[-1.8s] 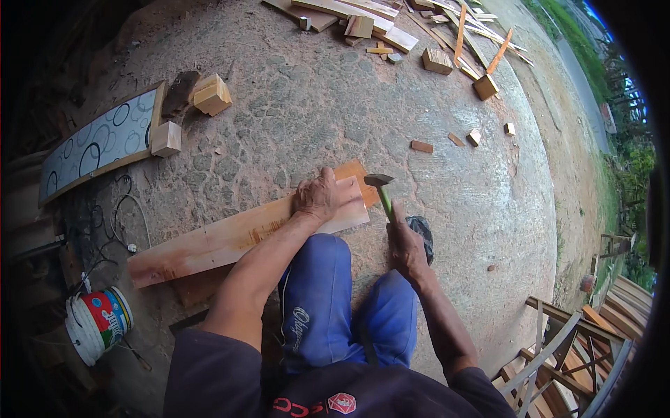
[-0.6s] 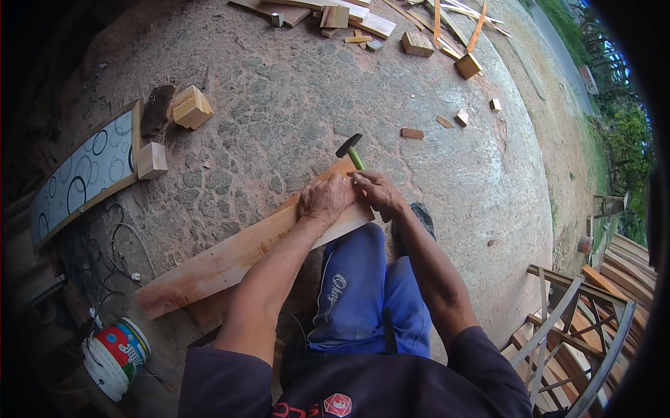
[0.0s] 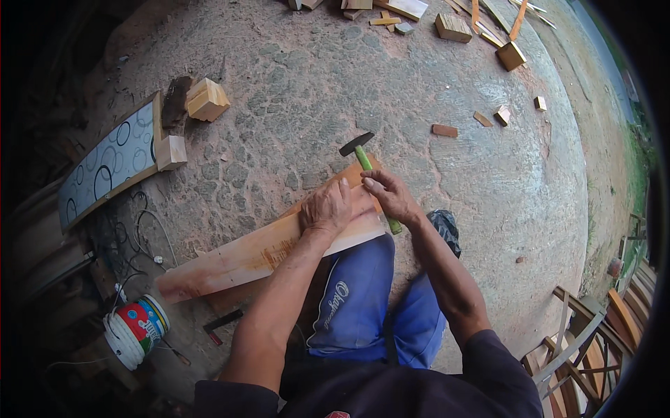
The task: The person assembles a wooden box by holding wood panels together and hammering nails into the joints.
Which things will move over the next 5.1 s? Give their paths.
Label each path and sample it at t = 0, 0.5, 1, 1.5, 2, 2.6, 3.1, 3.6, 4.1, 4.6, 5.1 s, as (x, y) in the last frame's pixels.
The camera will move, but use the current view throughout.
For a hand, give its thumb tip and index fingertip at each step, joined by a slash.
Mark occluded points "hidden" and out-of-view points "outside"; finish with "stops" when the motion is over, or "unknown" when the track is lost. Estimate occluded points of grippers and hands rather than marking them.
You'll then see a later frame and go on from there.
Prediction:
hammer with green handle: (371, 173) (373, 160) (371, 166) (402, 193) (398, 240) (402, 246) (399, 247) (396, 244) (437, 196) (431, 180) (433, 188)
long wooden box frame: (270, 249) (268, 247) (265, 246) (271, 247) (273, 250) (267, 256) (296, 232) (296, 210) (320, 223) (311, 217) (304, 220)
left hand: (345, 182)/(339, 193) (346, 193)/(341, 202) (352, 191)/(345, 193) (358, 191)/(349, 192) (335, 205)/(311, 204) (342, 222)/(316, 219) (392, 200)/(375, 194) (390, 189)/(373, 173) (399, 148)/(370, 128) stops
right hand: (367, 180)/(363, 174) (386, 153)/(370, 150) (387, 167)/(366, 165) (403, 204)/(404, 192) (396, 256)/(396, 250) (398, 262)/(399, 262) (396, 263)/(397, 262) (392, 261)/(393, 255) (432, 228)/(447, 204) (433, 216)/(444, 187) (425, 226)/(437, 199)

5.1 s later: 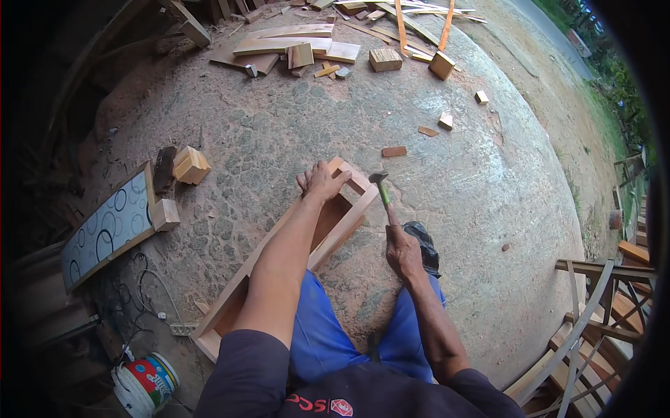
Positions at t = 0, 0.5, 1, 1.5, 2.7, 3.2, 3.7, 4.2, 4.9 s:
hammer with green handle: (385, 199) (400, 259) (403, 258) (356, 229) (348, 208) (370, 219) (359, 216) (380, 229) (374, 244)
long wooden box frame: (285, 256) (277, 255) (260, 269) stops
left hand: (349, 175)/(323, 164) (346, 226)/(337, 208) (305, 216)/(299, 219) (319, 214)/(317, 211) (324, 200)/(319, 196) stops
right hand: (389, 234)/(391, 207) (396, 275)/(408, 254) (396, 274)/(409, 254) (340, 258)/(350, 232) (346, 234)/(351, 209) (377, 239)/(372, 221) (369, 236)/(365, 215) (385, 250)/(384, 230) (396, 242)/(398, 242)

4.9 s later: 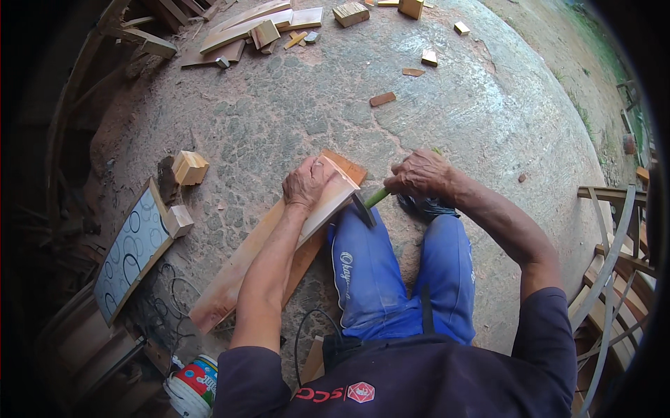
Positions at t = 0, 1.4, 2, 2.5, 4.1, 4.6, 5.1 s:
hammer with green handle: (380, 195) (348, 161) (330, 169) (353, 151) (354, 157) (465, 147) (349, 144)
left hand: (318, 162)/(315, 160) (323, 161)/(302, 158) (315, 153)/(298, 149) (318, 161)/(315, 159) (319, 169)/(302, 169) (322, 165)/(301, 162) (315, 163)/(299, 159)
right hand: (402, 188)/(404, 188) (378, 196)/(359, 165) (381, 188)/(373, 152) (341, 178)/(342, 165) (378, 191)/(371, 162) (416, 188)/(409, 166) (401, 186)/(390, 160)

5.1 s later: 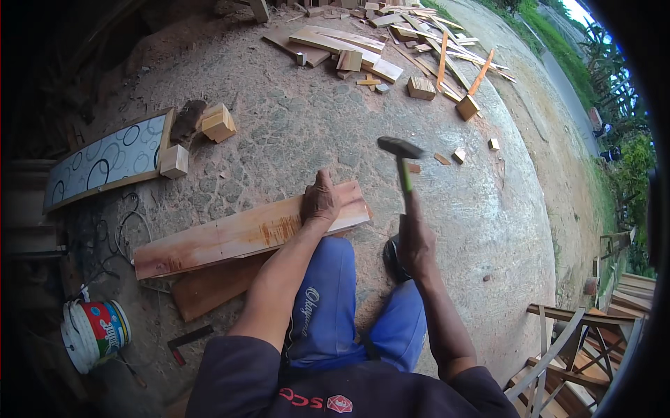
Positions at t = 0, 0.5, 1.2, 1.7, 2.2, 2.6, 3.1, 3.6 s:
hammer with green handle: (405, 180) (374, 208) (540, 151) (490, 217) (391, 267) (358, 275) (355, 285) (355, 285)
long wooden box frame: (253, 231) (256, 231) (246, 233) (252, 230) (257, 227) (237, 241) (256, 247) (256, 246)
left hand: (337, 187)/(326, 176) (337, 174)/(328, 170) (327, 177)/(319, 181) (328, 179)/(323, 175) (312, 183)/(297, 190) (270, 192)/(255, 205) (321, 222)/(321, 200) (328, 219)/(333, 204)
right hand: (425, 226)/(427, 205) (394, 225)/(397, 201) (436, 194)/(443, 177) (408, 221)/(432, 194) (385, 286)/(396, 268) (355, 289)/(359, 276) (414, 277)/(412, 272) (407, 261)/(408, 256)

